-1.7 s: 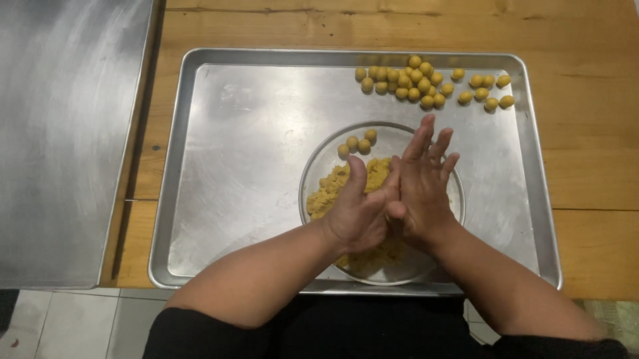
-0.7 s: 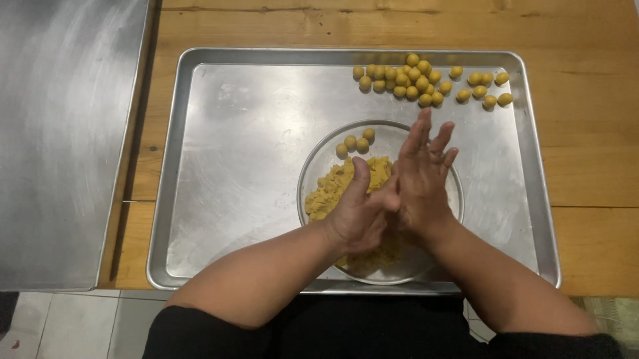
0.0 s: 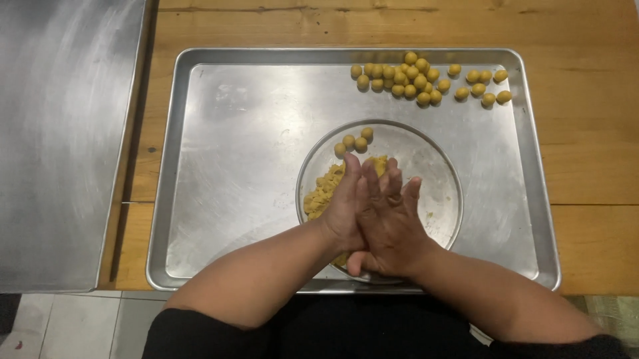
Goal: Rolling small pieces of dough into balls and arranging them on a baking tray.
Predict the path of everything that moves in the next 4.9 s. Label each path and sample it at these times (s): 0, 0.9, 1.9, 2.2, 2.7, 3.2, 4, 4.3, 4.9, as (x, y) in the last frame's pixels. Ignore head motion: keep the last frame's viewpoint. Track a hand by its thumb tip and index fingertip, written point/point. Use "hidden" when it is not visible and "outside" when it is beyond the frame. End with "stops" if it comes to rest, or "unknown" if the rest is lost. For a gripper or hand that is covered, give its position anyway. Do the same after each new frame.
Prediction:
yellow dough ball: hidden (381, 190) (376, 141) stops
yellow dough ball: hidden hidden hidden hidden hidden (399, 174) (379, 204) (377, 213) hidden
left hand: (337, 153)/(409, 158) (330, 139)/(384, 154) (325, 119)/(333, 123) (329, 122)/(336, 125) (363, 146)/(365, 144) (367, 147)/(370, 141) (334, 141)/(415, 154) (326, 149)/(410, 154) (349, 147)/(426, 167)
right hand: (345, 280)/(358, 180) (396, 173)/(392, 160) (393, 155)/(389, 133) (394, 165)/(391, 148) (382, 185)/(375, 167) (398, 182)/(393, 172) (391, 178)/(379, 132) (368, 234)/(385, 146) (343, 231)/(396, 143)

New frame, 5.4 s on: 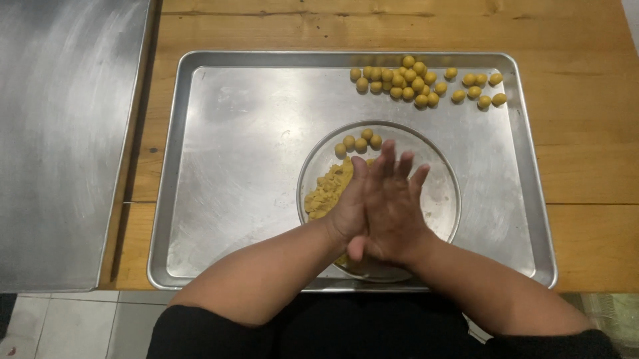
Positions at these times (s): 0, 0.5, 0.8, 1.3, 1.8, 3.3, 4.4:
yellow dough ball: hidden hidden hidden hidden hidden (375, 119) (379, 100)
left hand: (351, 141)/(417, 154) (348, 150)/(404, 166) (344, 151)/(428, 167) (349, 155)/(412, 179) (348, 149)/(422, 170) (381, 122)/(387, 113) (374, 152)/(377, 134)
right hand: (344, 264)/(375, 158) (339, 270)/(362, 173) (372, 213)/(413, 124) (358, 229)/(398, 130) (352, 236)/(382, 143) (394, 199)/(391, 188) (394, 190)/(388, 183)

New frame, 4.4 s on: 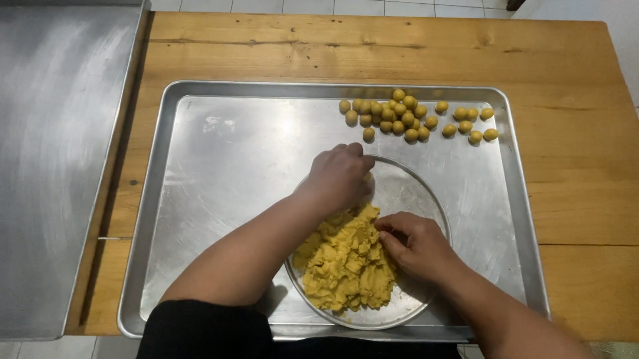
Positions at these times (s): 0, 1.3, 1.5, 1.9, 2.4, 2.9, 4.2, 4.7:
yellow dough ball: (349, 180) (349, 180) (349, 180) (349, 180) (365, 172) (381, 164) (411, 147) (411, 147)
yellow dough ball: (328, 185) (328, 185) (328, 185) hidden hidden hidden (394, 150) (389, 153)
left hand: (363, 188)/(367, 170) (389, 135)/(391, 116) (379, 135)/(381, 122) (350, 185)/(357, 167) (340, 193)/(344, 178) (376, 171)/(380, 156) (390, 167)/(389, 153) (388, 234)/(386, 221)
right hand: (383, 231)/(376, 223) (379, 242)/(374, 227) (379, 243)/(374, 228) (378, 238)/(373, 225) (379, 239)/(374, 224) (377, 244)/(375, 226) (387, 288)/(374, 235) (390, 279)/(394, 269)

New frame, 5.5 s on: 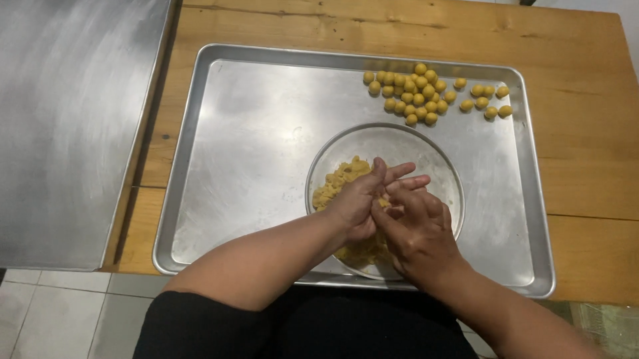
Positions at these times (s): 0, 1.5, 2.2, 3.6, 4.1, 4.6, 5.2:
yellow dough ball: (383, 202) (377, 214) hidden hidden hidden hidden (371, 177)
left hand: (373, 155)/(411, 167) (338, 145)/(423, 165) (350, 157)/(418, 166) (357, 150)/(421, 164) (361, 152)/(416, 166) (366, 148)/(416, 172) (378, 165)/(392, 162)
right hand: (381, 223)/(371, 204) (360, 243)/(389, 153) (353, 237)/(389, 143) (340, 260)/(367, 160) (340, 263)/(366, 169) (340, 257)/(362, 166) (403, 181)/(398, 179)

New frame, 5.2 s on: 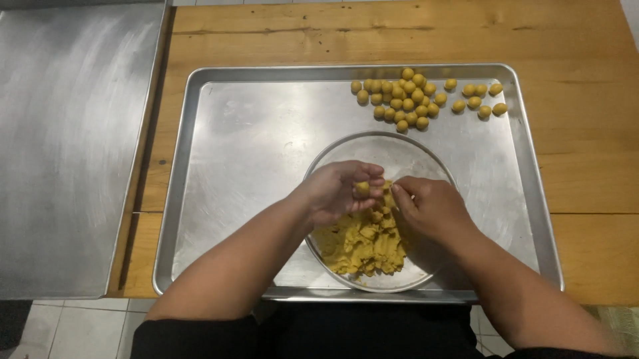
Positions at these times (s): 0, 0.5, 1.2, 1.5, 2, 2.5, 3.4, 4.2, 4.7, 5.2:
yellow dough ball: (361, 188) (362, 111) (368, 109) stops
yellow dough ball: hidden hidden hidden hidden hidden (384, 197) hidden (372, 212) hidden hidden
left hand: (365, 176)/(381, 172) (363, 106)/(358, 103) (353, 122)/(349, 118) (361, 168)/(366, 151) (361, 169)/(365, 150) (357, 162)/(388, 153) (392, 197)/(399, 167) (333, 157)/(399, 165) (345, 171)/(405, 183) (347, 163)/(418, 182)
right hand: (395, 190)/(391, 188) (399, 199)/(393, 192) (390, 209)/(388, 171) (381, 226)/(376, 180) (381, 219)/(393, 214) (403, 211)/(385, 192) (381, 208)/(381, 208) (389, 199)/(384, 153) (351, 232)/(382, 145) (334, 289)/(349, 194)

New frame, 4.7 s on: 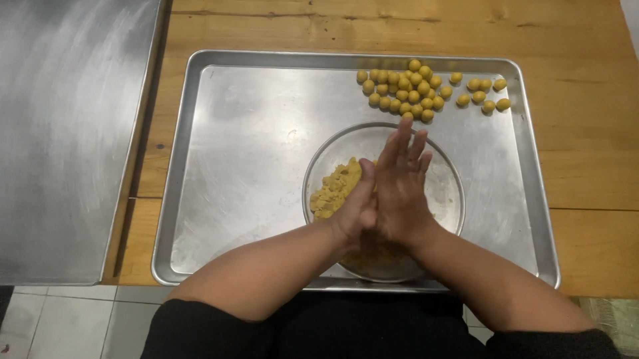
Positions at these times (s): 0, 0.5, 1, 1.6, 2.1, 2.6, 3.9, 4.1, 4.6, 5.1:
yellow dough ball: hidden hidden hidden (383, 216) hidden hidden hidden (376, 217) (374, 208) (371, 200)
left hand: (353, 161)/(412, 175) (358, 152)/(427, 174) (368, 172)/(419, 179) (343, 152)/(409, 164) (364, 152)/(426, 169) (355, 157)/(426, 177) (358, 152)/(403, 160) (341, 160)/(410, 176) (360, 153)/(410, 166) (375, 157)/(391, 156)
right hand: (360, 222)/(393, 135) (343, 279)/(361, 183) (340, 280)/(362, 185) (392, 215)/(407, 132) (363, 237)/(397, 141) (380, 229)/(392, 138) (351, 269)/(364, 168) (404, 221)/(402, 156) (373, 216)/(372, 213) (395, 193)/(387, 188)

